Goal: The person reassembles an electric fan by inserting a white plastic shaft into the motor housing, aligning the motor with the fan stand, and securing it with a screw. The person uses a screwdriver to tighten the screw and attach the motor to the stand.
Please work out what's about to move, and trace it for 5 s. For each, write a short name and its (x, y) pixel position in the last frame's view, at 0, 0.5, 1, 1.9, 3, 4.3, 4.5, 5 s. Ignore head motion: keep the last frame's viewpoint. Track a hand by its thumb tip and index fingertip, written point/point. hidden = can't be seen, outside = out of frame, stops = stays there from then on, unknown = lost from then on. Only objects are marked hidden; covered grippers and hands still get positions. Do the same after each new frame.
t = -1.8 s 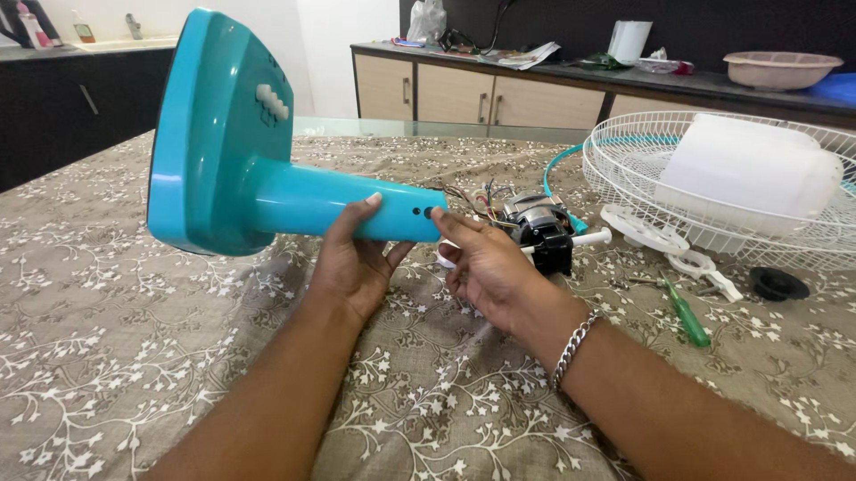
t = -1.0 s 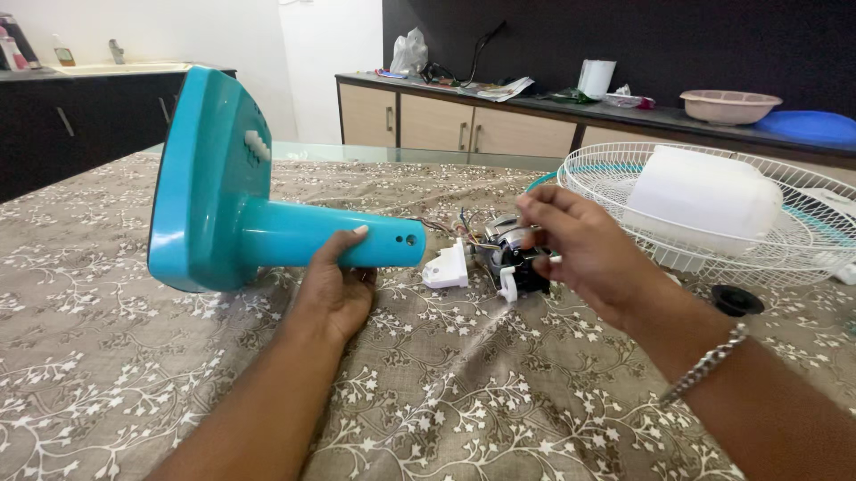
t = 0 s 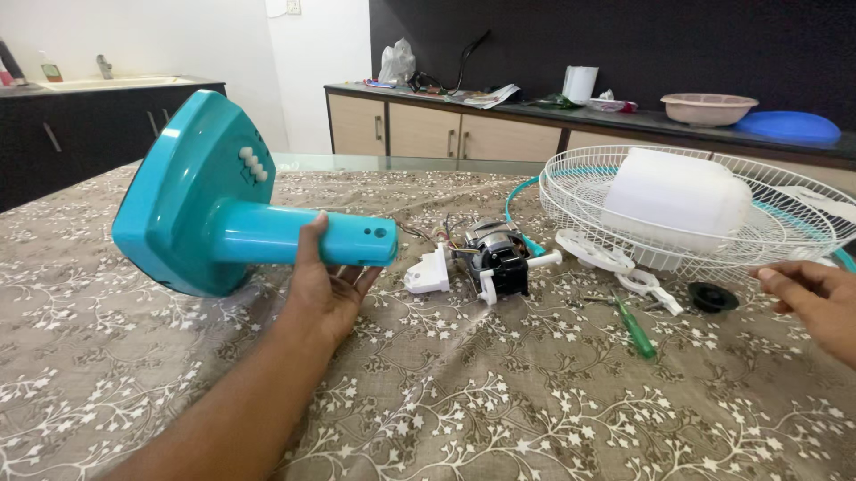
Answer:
white plastic wing knob: (667, 302) (667, 302) (663, 292) (426, 215) (386, 239) stops
left hand: (321, 218)/(336, 230) (333, 219)/(339, 222) (335, 233)/(342, 224) (338, 240)/(344, 231) stops
right hand: (764, 276)/(760, 272) (734, 301)/(729, 293) (668, 304)/(676, 295) (429, 231)/(431, 213) (368, 262)/(384, 225) (402, 227)/(422, 215) (449, 231)/(471, 188) (480, 259)/(499, 216)

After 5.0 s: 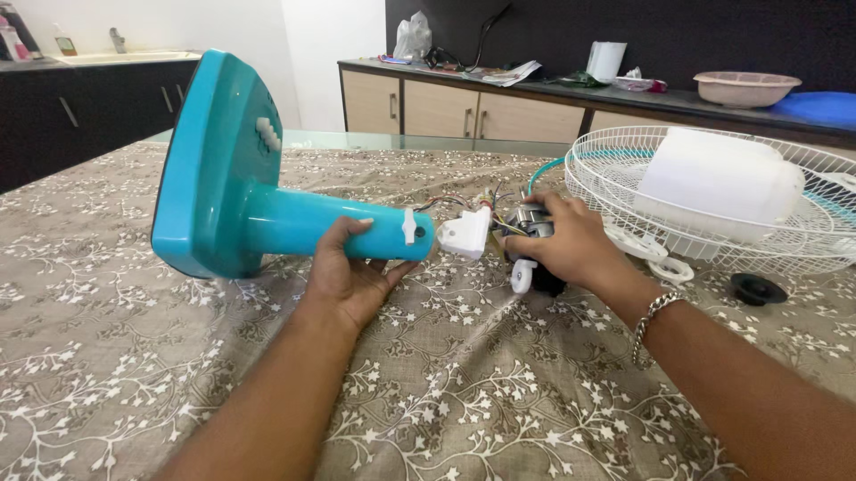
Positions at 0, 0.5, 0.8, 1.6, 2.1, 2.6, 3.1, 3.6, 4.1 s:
teal fan stand with base: (246, 191) (257, 191) (279, 191) (246, 187) (247, 186) (251, 190) (255, 191) (251, 186) (262, 190)
fan motor with white bracket: (528, 240) (530, 242) (532, 241) (524, 251) (527, 259) stops
white plastic wing knob: (409, 226) (419, 227) (435, 232) (401, 225) (404, 226) (408, 232) (413, 227) (412, 223) (418, 232)
left hand: (364, 222)/(374, 217) (375, 223)/(386, 221) (392, 225)/(400, 224) (358, 218)/(370, 214) (356, 220)/(373, 216) (363, 222)/(374, 222) (368, 221)/(376, 222) (366, 220)/(378, 215) (374, 223)/(387, 224)
right hand: (507, 249)/(528, 204) (510, 248)/(538, 201) (506, 246)/(537, 203) (492, 247)/(509, 208) (437, 231)/(428, 212) (447, 221)/(438, 220) (442, 233)/(433, 222) (439, 227)/(442, 220) (441, 227)/(425, 216)

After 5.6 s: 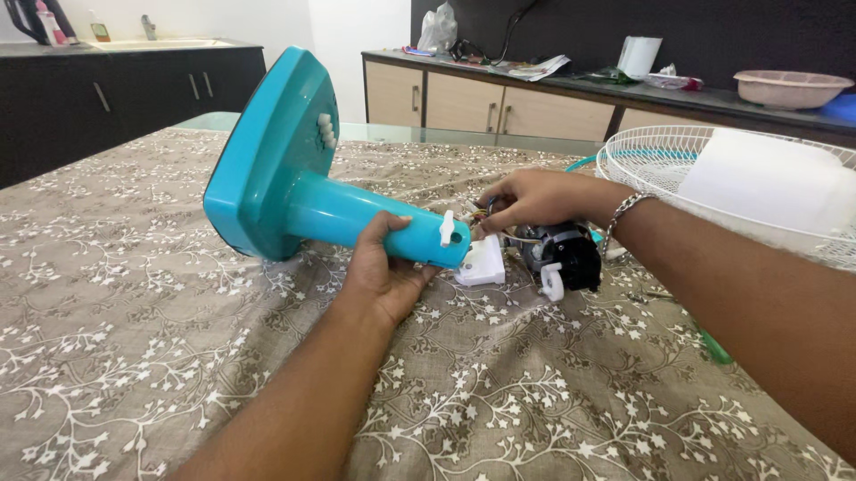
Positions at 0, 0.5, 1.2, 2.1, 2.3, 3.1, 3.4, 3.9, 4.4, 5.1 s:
teal fan stand with base: (294, 180) (295, 181) (296, 181) (297, 183) (297, 181) (327, 180) (324, 172) stops
fan motor with white bracket: (556, 257) (556, 257) (556, 257) (567, 252) (569, 251) (578, 250) (576, 247) (578, 246) (577, 248) (592, 247)
white plastic wing knob: (447, 227) (447, 227) (447, 226) (450, 223) (451, 222) (478, 205) (470, 218) (467, 223) stops
left hand: (403, 219)/(413, 218) (402, 217)/(412, 219) (403, 217)/(413, 218) (407, 215)/(426, 223) (412, 216)/(427, 222) (438, 199)/(452, 212) (429, 209)/(451, 215) (425, 213)/(449, 215) stops
right hand: (486, 231)/(485, 208) (487, 218)/(485, 200) (472, 236)/(466, 200) (544, 242)/(555, 202) (545, 246)/(560, 204) (543, 239)/(568, 205) (543, 244)/(566, 200) (542, 243)/(564, 205) (538, 240)/(566, 203) (632, 165)/(591, 191)

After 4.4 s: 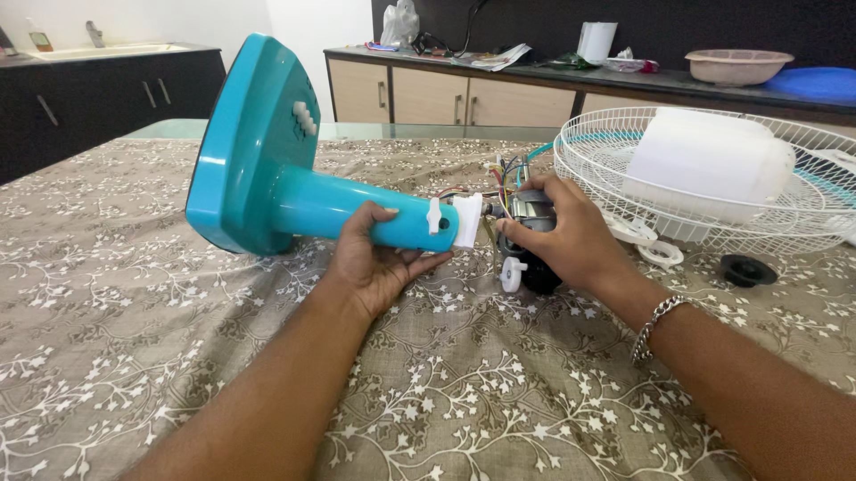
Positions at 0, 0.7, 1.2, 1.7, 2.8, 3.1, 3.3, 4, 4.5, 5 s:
metal bolt: hidden hidden (620, 275) (620, 276) (458, 252) (444, 301) (448, 308) (477, 233) (481, 237) (480, 242)
right hand: (500, 229)/(527, 190) (588, 148)/(552, 177) (626, 260)/(621, 247) (623, 281)/(629, 277) (467, 242)/(453, 248) (456, 297)/(443, 301) (452, 300)/(463, 335) (487, 240)/(469, 252) (489, 224)/(491, 264) (485, 237)/(492, 261)

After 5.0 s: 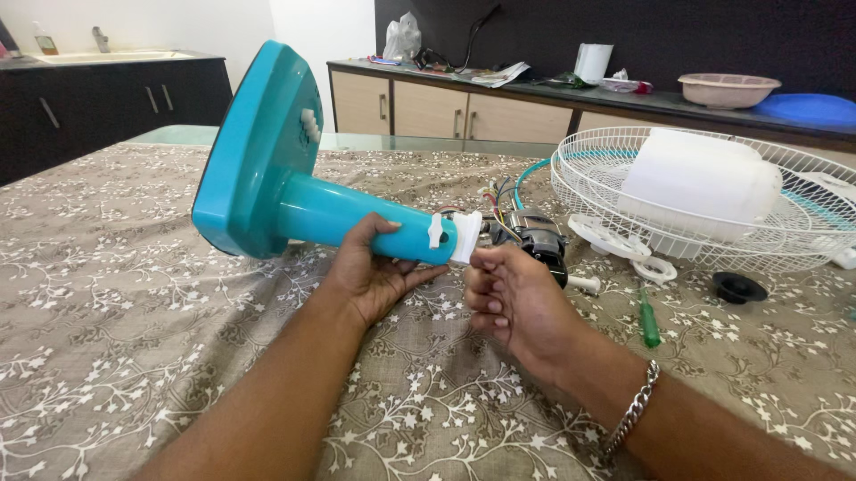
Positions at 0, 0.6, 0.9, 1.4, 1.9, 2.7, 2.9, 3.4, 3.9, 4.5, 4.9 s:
metal bolt: (479, 253) (487, 245) (481, 248) (478, 267) (436, 311) (444, 327) (458, 301) (510, 250) (490, 245) (517, 229) (508, 233)
right hand: (484, 248)/(490, 271) (496, 233)/(494, 273) (488, 241)/(494, 276) (492, 242)/(468, 260) (446, 309)/(437, 300) (460, 336)/(454, 322) (468, 272)/(452, 298) (525, 232)/(493, 247) (504, 245)/(485, 262) (526, 228)/(521, 275) (520, 237)/(518, 279)

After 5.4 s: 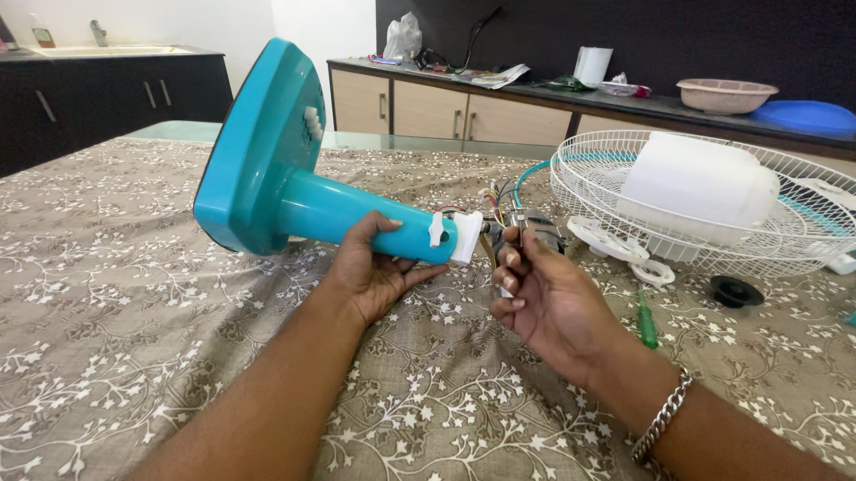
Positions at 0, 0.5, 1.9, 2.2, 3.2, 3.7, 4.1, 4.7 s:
metal bolt: (520, 237) (530, 240) (510, 254) (513, 231) (448, 332) (460, 289) (457, 293) (456, 297)
right hand: (535, 230)/(517, 250) (556, 224)/(540, 265) (502, 250)/(513, 275) (520, 233)/(520, 281) (463, 337)/(452, 319) (477, 301)/(488, 304) (476, 295)/(490, 303) (465, 302)/(487, 307)

